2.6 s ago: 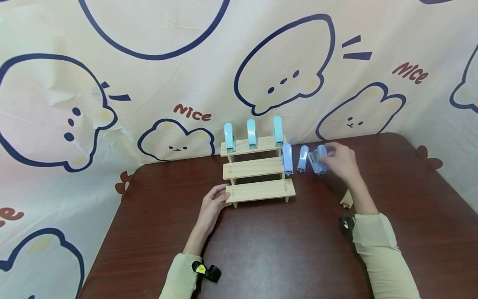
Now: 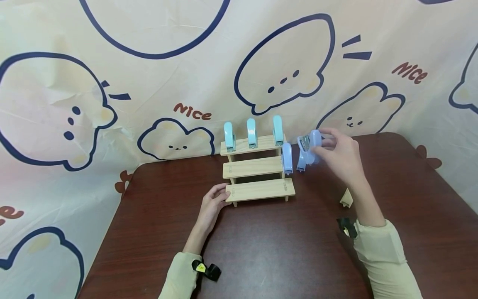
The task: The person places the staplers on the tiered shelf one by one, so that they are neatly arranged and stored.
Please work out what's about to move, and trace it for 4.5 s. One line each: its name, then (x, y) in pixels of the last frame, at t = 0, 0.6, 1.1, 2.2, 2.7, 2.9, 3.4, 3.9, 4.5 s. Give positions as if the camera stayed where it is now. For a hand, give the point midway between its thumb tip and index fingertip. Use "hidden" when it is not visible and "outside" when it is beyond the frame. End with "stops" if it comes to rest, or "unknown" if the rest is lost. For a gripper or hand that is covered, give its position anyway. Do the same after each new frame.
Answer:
periwinkle blue stapler: (311, 148) (306, 148) (301, 149) (285, 152) (275, 154) (269, 156) (265, 159) stops
right hand: (312, 138) (307, 138) (302, 139) (285, 142) (274, 144) (267, 147) (260, 150) (257, 152) (256, 153)

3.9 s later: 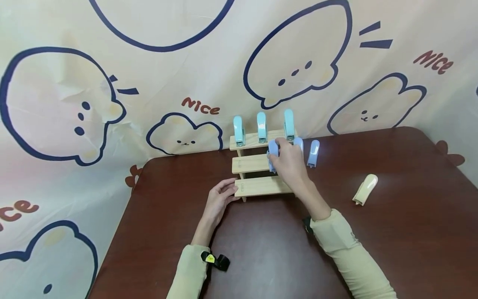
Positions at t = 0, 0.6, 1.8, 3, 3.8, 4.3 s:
right hand: (267, 148) (265, 149) (324, 129) (314, 142) (313, 142) (310, 147)

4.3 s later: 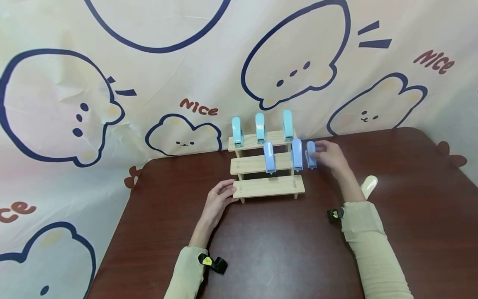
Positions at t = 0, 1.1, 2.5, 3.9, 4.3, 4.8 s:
periwinkle blue stapler: (311, 155) (308, 159) (318, 148) (328, 133) (329, 130) (326, 128)
right hand: (309, 148) (303, 153) (320, 136) (333, 122) (334, 118) (332, 115)

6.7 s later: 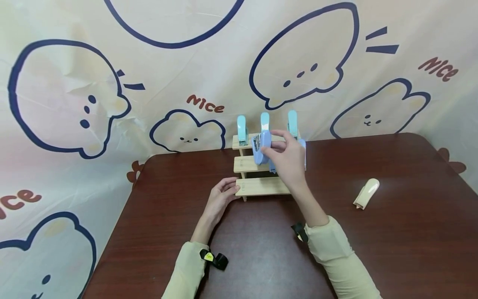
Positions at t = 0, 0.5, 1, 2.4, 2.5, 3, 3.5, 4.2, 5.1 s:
periwinkle blue stapler: (261, 148) (251, 159) (250, 160) stops
cream stapler: (367, 194) (367, 194) (367, 194) (367, 194) (367, 194) (367, 194) (367, 194) (366, 190) (371, 183)
right hand: (261, 139) (248, 151) (246, 152) (287, 146) (300, 146) (360, 152) (369, 176) (353, 184) (362, 176)

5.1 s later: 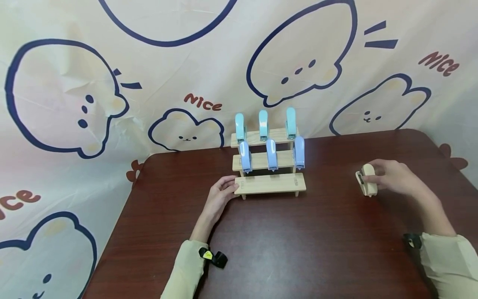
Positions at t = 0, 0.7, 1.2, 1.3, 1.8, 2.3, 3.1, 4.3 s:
cream stapler: (367, 181) (390, 173) (371, 166) (367, 166) (346, 170) (321, 178) (305, 184) (304, 179)
right hand: (361, 173) (391, 162) (372, 154) (368, 154) (345, 158) (320, 167) (304, 175) (301, 171)

